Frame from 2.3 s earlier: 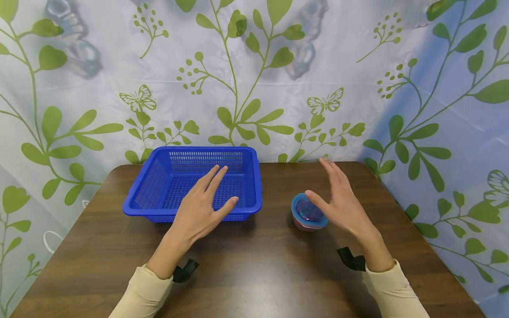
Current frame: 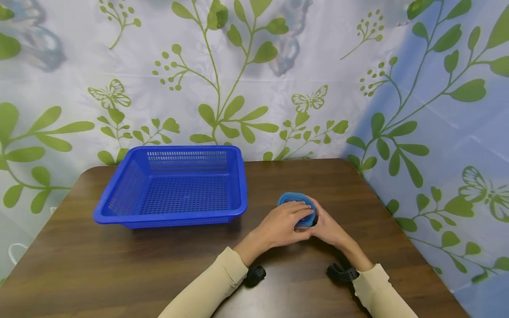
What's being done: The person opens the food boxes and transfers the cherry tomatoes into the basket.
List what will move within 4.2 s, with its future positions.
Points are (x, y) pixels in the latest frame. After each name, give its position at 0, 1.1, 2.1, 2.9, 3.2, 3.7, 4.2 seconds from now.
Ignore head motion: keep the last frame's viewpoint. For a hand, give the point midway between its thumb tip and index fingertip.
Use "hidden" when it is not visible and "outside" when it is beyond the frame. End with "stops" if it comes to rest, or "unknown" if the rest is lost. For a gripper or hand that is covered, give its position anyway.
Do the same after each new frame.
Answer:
blue plastic lid: (297, 208) (298, 208) (297, 203) (292, 199) (293, 201) (291, 215) (290, 237)
left hand: (317, 222) (316, 224) (311, 214) (303, 200) (302, 202) (299, 217) (294, 242)

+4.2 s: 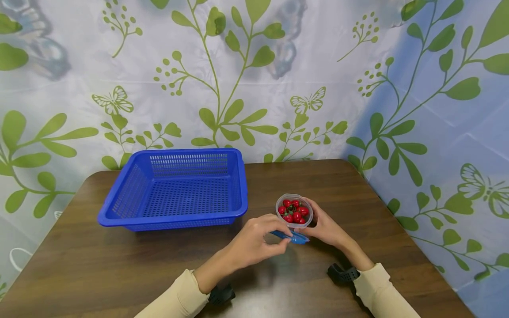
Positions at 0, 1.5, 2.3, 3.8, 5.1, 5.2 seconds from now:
blue plastic lid: (289, 236) (277, 260) stops
left hand: (294, 241) (281, 283) (290, 246) (306, 218) (309, 212) (308, 211)

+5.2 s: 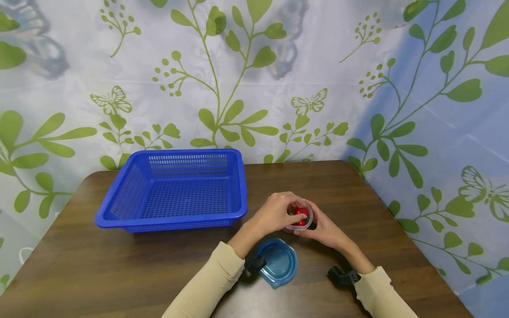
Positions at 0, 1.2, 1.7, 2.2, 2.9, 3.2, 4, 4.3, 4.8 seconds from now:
red cherry tomato: hidden (261, 190) (233, 179) (206, 171) (217, 200) stops
left hand: (309, 213) (270, 193) (241, 181) (214, 172) (205, 172) (211, 171) (247, 176) (264, 183) (290, 196)

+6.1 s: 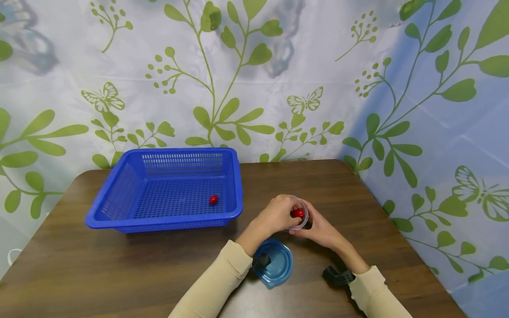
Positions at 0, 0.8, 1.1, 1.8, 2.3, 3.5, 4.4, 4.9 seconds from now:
red cherry tomato: hidden (297, 212) (298, 208) (294, 203) (281, 194) (232, 172) (203, 173) (216, 191)
left hand: (305, 216) (306, 215) (305, 211) (302, 205) (289, 195) (237, 171) (207, 171) (211, 170)

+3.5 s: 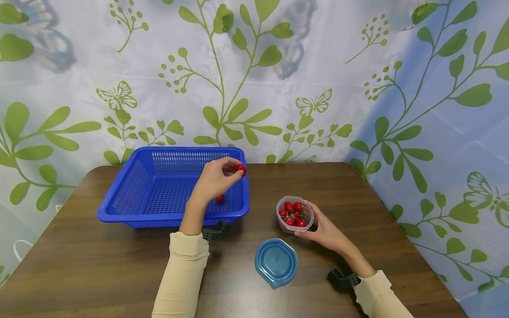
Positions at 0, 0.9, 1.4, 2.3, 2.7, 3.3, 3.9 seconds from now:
red cherry tomato: (241, 170) (212, 170) (225, 188) stops
left hand: (244, 171) (215, 169) (219, 168) (252, 170) (267, 178) (288, 195) (296, 213)

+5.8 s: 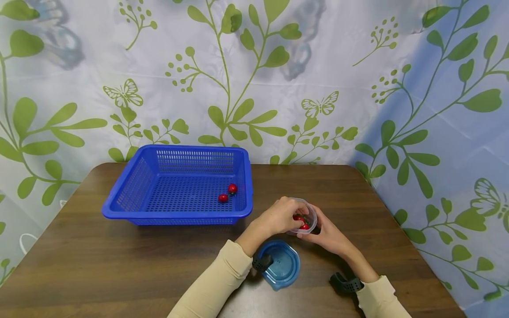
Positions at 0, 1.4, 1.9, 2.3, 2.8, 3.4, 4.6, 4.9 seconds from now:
red cherry tomato: (297, 218) (276, 190) (263, 182) (246, 175) (228, 174) (225, 177) (220, 185) (218, 187)
left hand: (310, 220) (284, 188) (270, 178) (252, 171) (234, 169) (230, 172) (262, 177) (277, 185)

